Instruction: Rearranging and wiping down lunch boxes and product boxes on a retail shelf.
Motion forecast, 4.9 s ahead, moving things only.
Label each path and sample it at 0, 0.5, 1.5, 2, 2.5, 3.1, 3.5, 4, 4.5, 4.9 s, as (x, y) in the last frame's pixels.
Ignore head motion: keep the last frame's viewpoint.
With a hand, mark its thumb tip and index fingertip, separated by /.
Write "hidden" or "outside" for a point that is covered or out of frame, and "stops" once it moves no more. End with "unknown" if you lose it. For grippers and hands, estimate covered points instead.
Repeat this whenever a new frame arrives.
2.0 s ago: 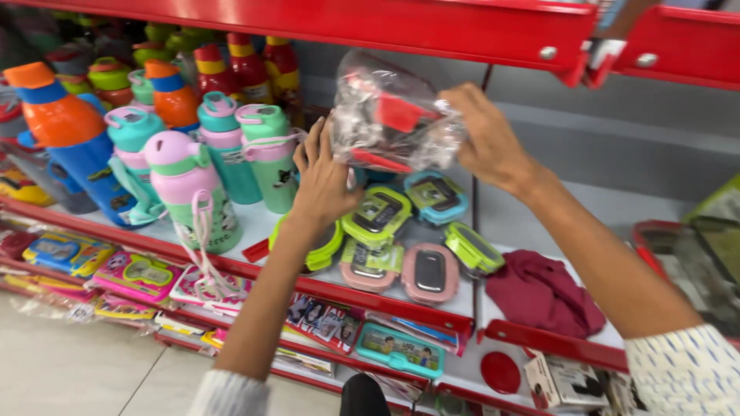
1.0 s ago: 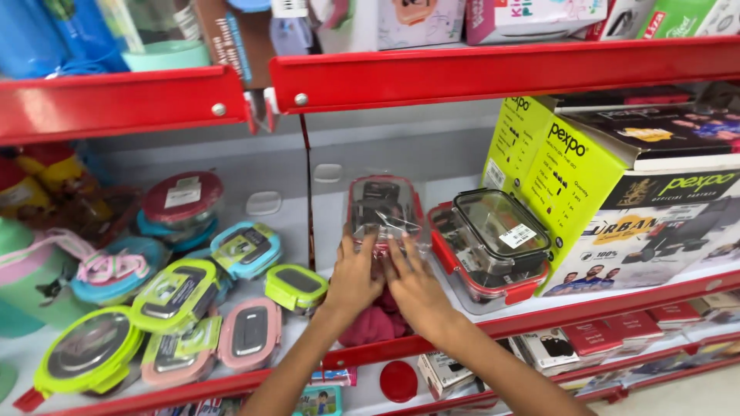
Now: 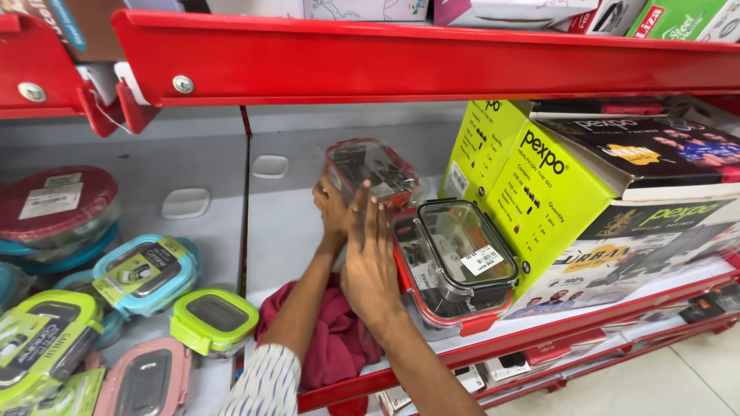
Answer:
plastic-wrapped red-trimmed lunch box: (370, 173) (401, 179) (401, 173) stops
maroon cloth: (327, 333) (327, 333) (315, 318) (314, 296) (323, 298) (339, 306) (279, 336) (291, 335) (316, 322) (316, 322)
small green-lidded lunch box: (214, 318) (214, 318) (199, 298) (224, 299) (237, 306) (231, 297) (215, 292) (225, 300) stops
left hand: (366, 184)/(339, 166) (379, 209)/(368, 186) (257, 323)/(246, 295) (242, 333)/(232, 283) (251, 345)/(246, 306) (244, 349)/(212, 279) (236, 331)/(182, 267) (222, 341)/(202, 311) (3, 241)/outside outside
right hand: (356, 257)/(361, 204) (358, 255)/(361, 208) (295, 311)/(308, 293) (292, 353)/(279, 304) (288, 355)/(299, 305) (274, 346)/(291, 310) (262, 364)/(263, 323) (248, 348)/(228, 310) outside outside

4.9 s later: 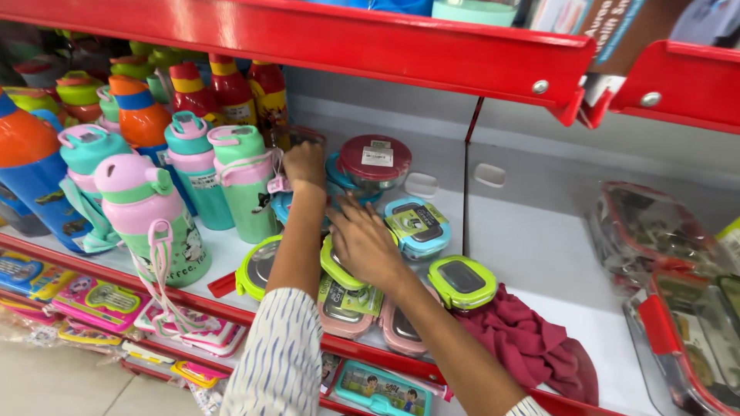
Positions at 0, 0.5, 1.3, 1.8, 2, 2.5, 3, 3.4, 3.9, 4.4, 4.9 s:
maroon cloth: (526, 344) (526, 344) (526, 344) (526, 344) (526, 344) (526, 344) (526, 344) (526, 344) (526, 344) (526, 344) (504, 338)
clear lunch box with red rim: (306, 140) (307, 139) (305, 143) (306, 141) (306, 146) (320, 143) (330, 131) (372, 139) (641, 207) (670, 221) (682, 223)
left hand: (312, 155)/(314, 158) (313, 159)/(303, 147) (315, 156)/(295, 138) (318, 156)/(255, 138) (318, 158)/(256, 144) (317, 146)/(293, 152) (303, 107)/(289, 122) (325, 131)/(332, 135) (587, 212)/(565, 203) (628, 210)/(609, 209) (537, 325)/(534, 302)
right hand: (334, 231)/(330, 204) (342, 230)/(332, 211) (334, 229)/(326, 218) (335, 225)/(326, 214) (336, 224)/(329, 213) (336, 225)/(327, 212) (334, 228)/(326, 217) (413, 258)/(415, 226) (631, 318)/(700, 276) (603, 318)/(649, 275) (534, 358)/(525, 335)

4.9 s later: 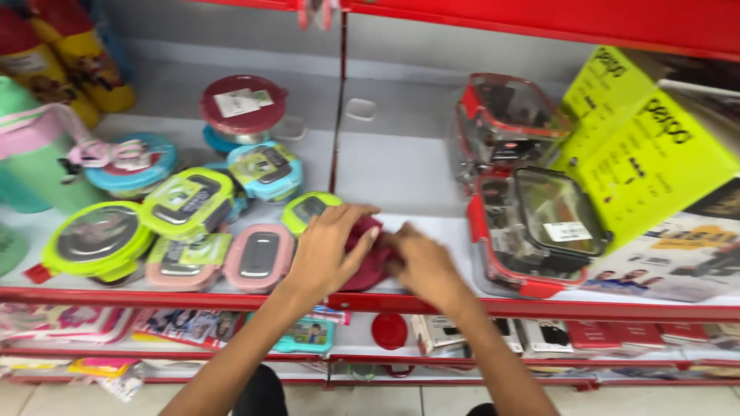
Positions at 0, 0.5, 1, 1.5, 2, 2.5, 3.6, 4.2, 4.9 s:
maroon cloth: (370, 254) (396, 220) (400, 207) (398, 183) (407, 116) (306, 102) (377, 173) (367, 236) (372, 265)
left hand: (375, 234)/(374, 213) (365, 234)/(369, 210) (367, 211)/(352, 192) (357, 188)/(347, 155) (371, 177)/(349, 147) (377, 179)/(357, 158) (383, 162)/(377, 142) (341, 223)/(337, 195) (337, 215)/(328, 191)
right hand: (391, 264)/(384, 246) (371, 225)/(362, 208) (390, 255)/(383, 203) (375, 214)/(375, 167) (378, 128)/(403, 106) (317, 119)/(310, 108) (379, 208)/(383, 188) (358, 282)/(354, 241) (367, 283)/(362, 246)

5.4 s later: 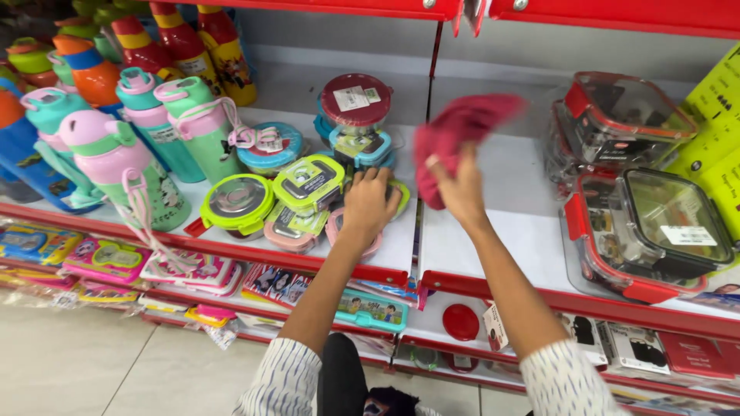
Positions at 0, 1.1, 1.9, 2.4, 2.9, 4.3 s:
maroon cloth: (457, 141) (433, 166) stops
green-lidded lunch box with label: (309, 181) (519, 243) (549, 247) (548, 250) (548, 250) (535, 258)
blue-lidded lunch box with label: (361, 143) (361, 143) (361, 143) (361, 143) (353, 141) (482, 251)
left hand: (397, 188)/(387, 176) (536, 274)/(493, 224) (524, 277)/(504, 253) (390, 242)/(360, 209) (364, 148)/(314, 133) (474, 264)/(450, 226)
right hand: (433, 159)/(463, 141) (538, 282)/(533, 233) (545, 287)/(538, 265) (401, 269)/(402, 228) (372, 203)/(377, 156) (521, 248)/(520, 226)

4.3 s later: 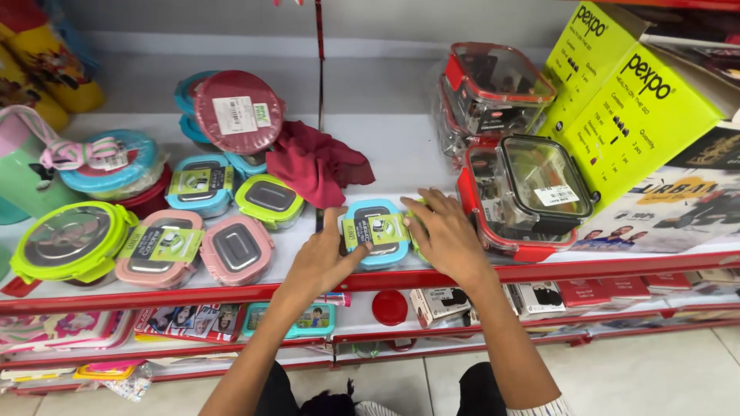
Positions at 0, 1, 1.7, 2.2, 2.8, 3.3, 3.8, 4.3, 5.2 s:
blue-lidded lunch box with label: (200, 184) (200, 184) (191, 169) (167, 139) (349, 141) (422, 157) (423, 159) (426, 170) (426, 170)
small blue-lidded lunch box: (246, 163) (246, 163) (248, 139) (242, 142) (188, 179) stops
pink-lidded lunch box with label: (160, 248) (160, 248) (160, 248) (160, 248) (160, 248) (160, 248) (160, 248) (160, 248) (141, 231)
round steel container with maroon lid: (238, 112) (238, 112) (261, 83) (201, 51) stops
left hand: (367, 248)/(342, 211) (229, 183)/(189, 156) (227, 194)/(166, 160) (206, 164)/(142, 133) (362, 186)/(323, 123) (410, 160)/(398, 179) (386, 183)/(369, 157) (333, 178)/(323, 152) (169, 270)/(92, 229)
right hand: (410, 222)/(407, 200) (253, 212)/(244, 182) (240, 164)/(268, 128) (240, 167)/(253, 121) (349, 159)/(348, 119) (413, 174)/(411, 160) (401, 174)/(407, 143) (350, 187)/(348, 159) (154, 246)/(142, 189)

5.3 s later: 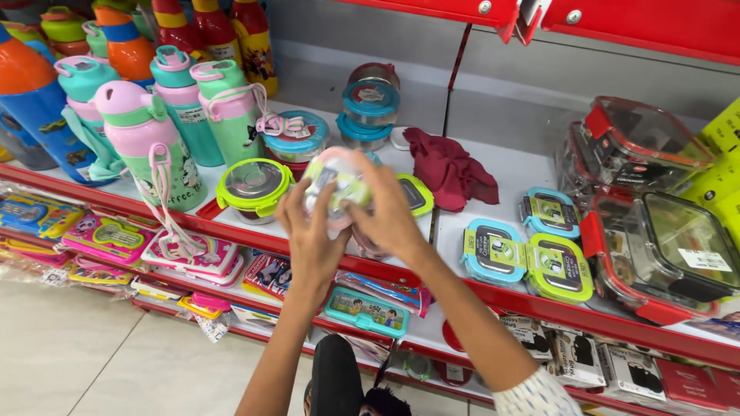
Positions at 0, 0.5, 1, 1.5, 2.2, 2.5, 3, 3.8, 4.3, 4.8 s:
maroon cloth: (451, 169) (456, 154) (422, 156) stops
small green-lidded lunch box: (412, 194) (412, 194) (412, 194) (412, 194) (386, 183) (388, 187) (401, 191) (582, 203) (579, 199) (584, 208)
small blue-lidded lunch box: (376, 170) (376, 170) (376, 170) (376, 170) (349, 165) (350, 170) (353, 165) (526, 193) (526, 190) (523, 198)
pink-lidded lunch box with label: (338, 185) (541, 169) (506, 195) (500, 198) (513, 196) stops
left hand: (346, 225)/(334, 185) (489, 185)/(484, 151) (443, 188)/(441, 167) (484, 198)/(483, 179) (361, 189)/(331, 157) (360, 194)/(332, 171) (368, 169)/(325, 158) (530, 230)/(511, 179) (520, 224)/(508, 176) (401, 245)/(369, 184)
right hand: (345, 207)/(357, 153) (558, 165)/(571, 148) (515, 186)/(519, 161) (500, 207)/(500, 186) (392, 210)/(387, 175) (402, 227)/(385, 176) (395, 218)/(411, 180) (550, 227)/(589, 204) (552, 226)/(577, 199) (436, 248)/(448, 212)

